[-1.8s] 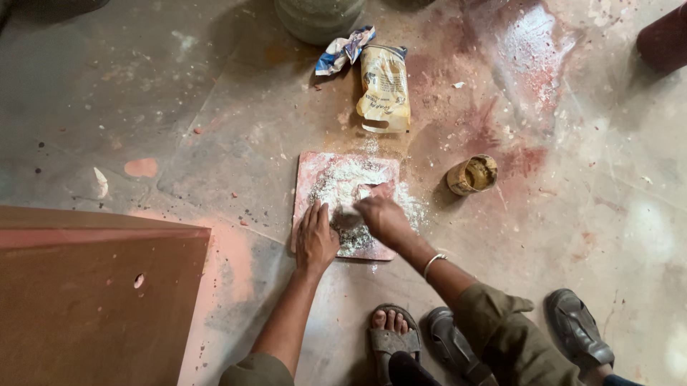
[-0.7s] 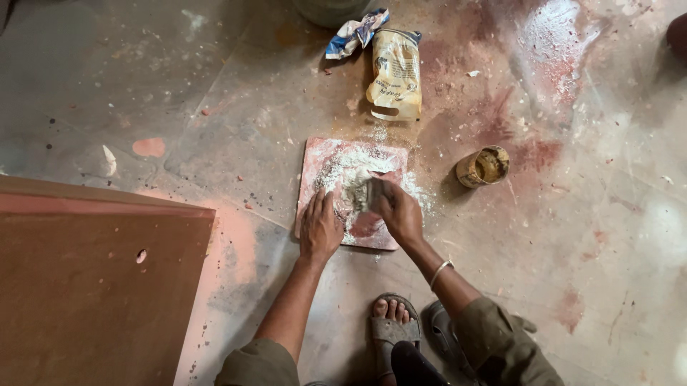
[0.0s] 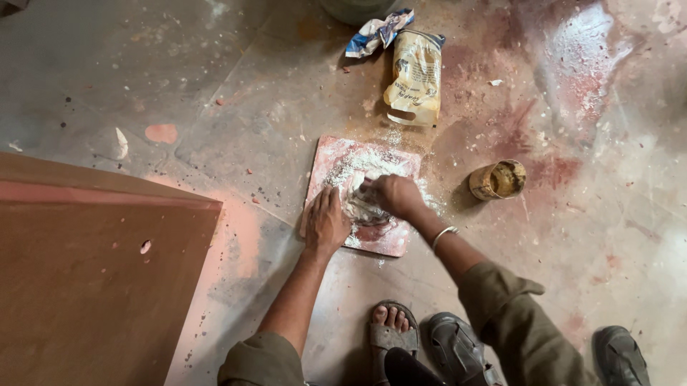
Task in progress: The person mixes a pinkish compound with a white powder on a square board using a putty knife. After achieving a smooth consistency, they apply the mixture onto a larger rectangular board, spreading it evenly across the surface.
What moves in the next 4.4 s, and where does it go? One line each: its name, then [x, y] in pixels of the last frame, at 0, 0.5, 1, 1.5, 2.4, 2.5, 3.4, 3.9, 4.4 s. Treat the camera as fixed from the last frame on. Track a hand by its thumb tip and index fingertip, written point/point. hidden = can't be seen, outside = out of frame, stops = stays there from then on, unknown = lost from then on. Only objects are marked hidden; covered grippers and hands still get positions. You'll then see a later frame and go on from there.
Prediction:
flat metal putty knife: [367, 191] [389, 157] [419, 143] [381, 159] [395, 187] [395, 187] [395, 187] [395, 187] [387, 157]
left hand: [342, 212]/[334, 186] [338, 196]/[327, 172] [340, 199]/[332, 175] [415, 218]/[418, 182] [515, 379]/outside [478, 253]/[511, 239] [371, 134]/[378, 112] [363, 177]/[362, 176] [449, 280]/[454, 229]
right hand: [373, 191]/[380, 194] [397, 166]/[393, 169] [419, 150]/[417, 153] [374, 173]/[373, 156] [366, 132]/[375, 112] [366, 178]/[356, 131] outside [408, 152]/[405, 142] [388, 153]/[392, 148]

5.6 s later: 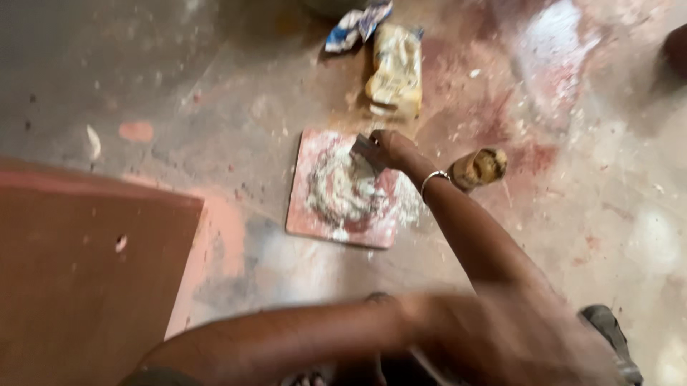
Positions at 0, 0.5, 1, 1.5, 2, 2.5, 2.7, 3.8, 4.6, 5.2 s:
flat metal putty knife: [367, 152] [360, 141] [342, 145] [317, 191] [346, 167] [370, 166] [369, 162] [404, 176] [403, 217] [403, 217]
left hand: [532, 361]/[563, 344] [309, 192]/[305, 182] [307, 196]/[301, 180] [289, 187]/[285, 174] [318, 191]/[316, 182] outside/[596, 369] outside outside [348, 161]/[339, 156] [391, 135]/[383, 113]
right hand: [366, 146]/[376, 144] [364, 141]/[367, 147] [364, 144]/[361, 148] [319, 201]/[313, 202] [354, 169]/[341, 174] [378, 167]/[373, 160] [370, 168]/[374, 164] [407, 165]/[407, 164] [579, 129]/[637, 69] outside

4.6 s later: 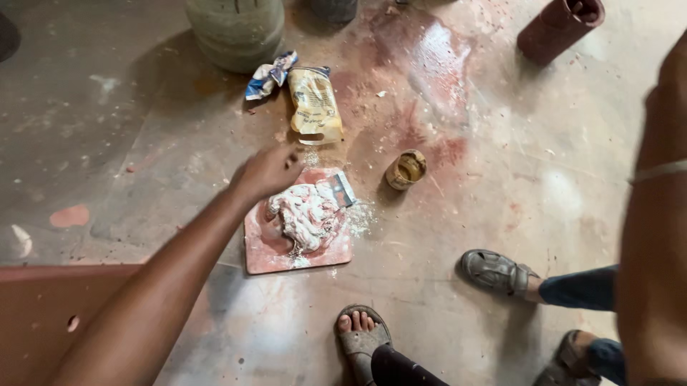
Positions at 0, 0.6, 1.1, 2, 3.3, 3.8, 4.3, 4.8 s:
flat metal putty knife: [339, 190] [339, 190] [339, 190] [350, 180] [311, 201] [299, 210] [299, 204] [304, 198]
left hand: [301, 168]/[293, 166] [333, 137]/[323, 120] [307, 119]/[300, 125] [291, 196]/[296, 196] [276, 215]/[274, 210] [275, 223]/[272, 218] [271, 221]/[269, 214] [272, 228]/[270, 219]
right hand: [474, 96]/[500, 41] outside outside [362, 181]/[370, 166] [321, 193]/[315, 186] [309, 205]/[313, 202] [298, 207]/[308, 201] [300, 189]/[319, 196]

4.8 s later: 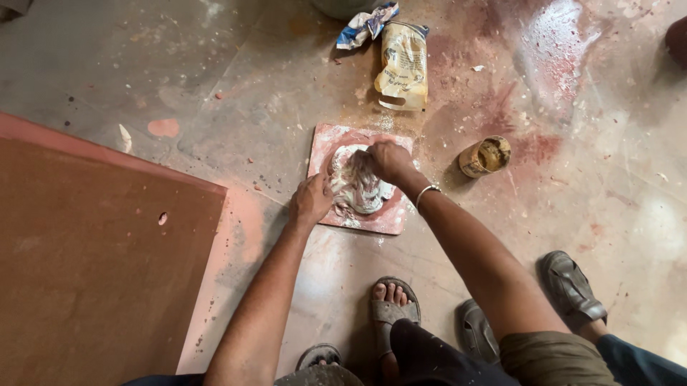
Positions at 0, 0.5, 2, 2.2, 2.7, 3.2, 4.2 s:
flat metal putty knife: [364, 164] [356, 178] [349, 159] [359, 152] [383, 218] [359, 160] [376, 149]
right hand: [361, 154]/[377, 165] [348, 176]/[365, 180] [353, 150]/[352, 157] [360, 143]/[374, 150] [384, 206]/[385, 210] [369, 164]/[363, 161] [377, 143]/[383, 156]

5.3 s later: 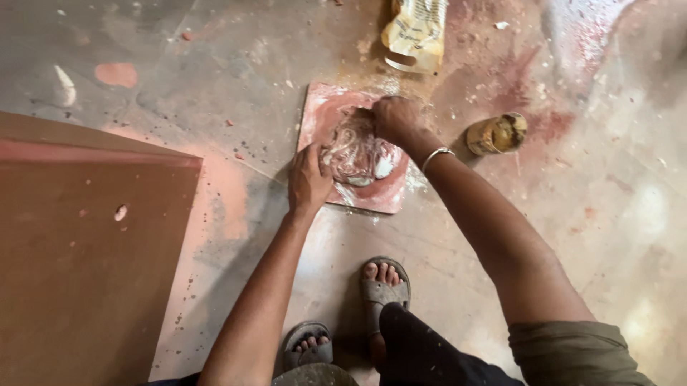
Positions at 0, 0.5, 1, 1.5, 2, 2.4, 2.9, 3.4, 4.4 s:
flat metal putty knife: [367, 118] [371, 173] [365, 147] [371, 108] [333, 183] [343, 150] [389, 141] [381, 155] [355, 146]
left hand: [323, 163]/[318, 143] [328, 165]/[323, 144] [325, 166]/[318, 145] [317, 165]/[311, 144] [298, 166]/[298, 145] [308, 163]/[309, 146] [314, 159]/[312, 142] [325, 162]/[324, 145] [318, 163]/[315, 144]
right hand: [373, 120]/[375, 118] [369, 168]/[371, 163] [363, 149]/[377, 155] [374, 118]/[381, 98] [342, 196]/[333, 200] [360, 153]/[364, 155] [389, 142]/[389, 141] [375, 156]/[370, 148] [355, 148]/[362, 151]

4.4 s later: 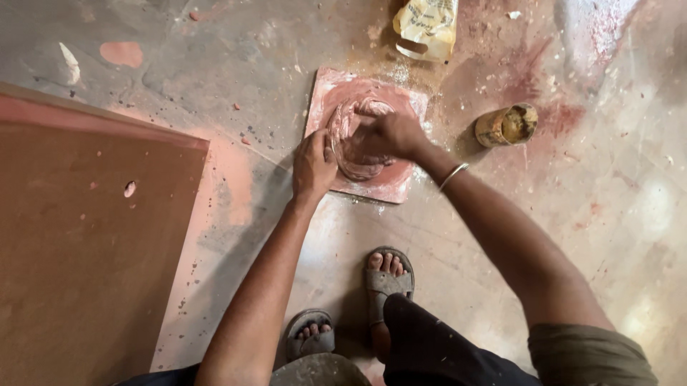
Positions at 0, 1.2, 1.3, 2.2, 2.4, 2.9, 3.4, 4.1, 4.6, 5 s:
flat metal putty knife: [364, 135] [357, 114] [375, 120] [366, 153] [356, 140] [370, 119] [331, 165] [380, 116] [374, 157] [364, 167]
left hand: [327, 150]/[324, 131] [324, 142]/[322, 126] [324, 147]/[322, 130] [320, 148]/[318, 129] [324, 146]/[320, 128] [324, 152]/[318, 133] [301, 147]/[300, 127] [325, 151]/[324, 132] stops
right hand: [364, 137]/[371, 140] [361, 117]/[367, 112] [389, 122]/[385, 121] [366, 159]/[384, 160] [349, 153]/[356, 150] [382, 115]/[386, 122] [335, 173]/[338, 175] [375, 114]/[393, 118] [373, 151]/[375, 146] [369, 154]/[367, 154]

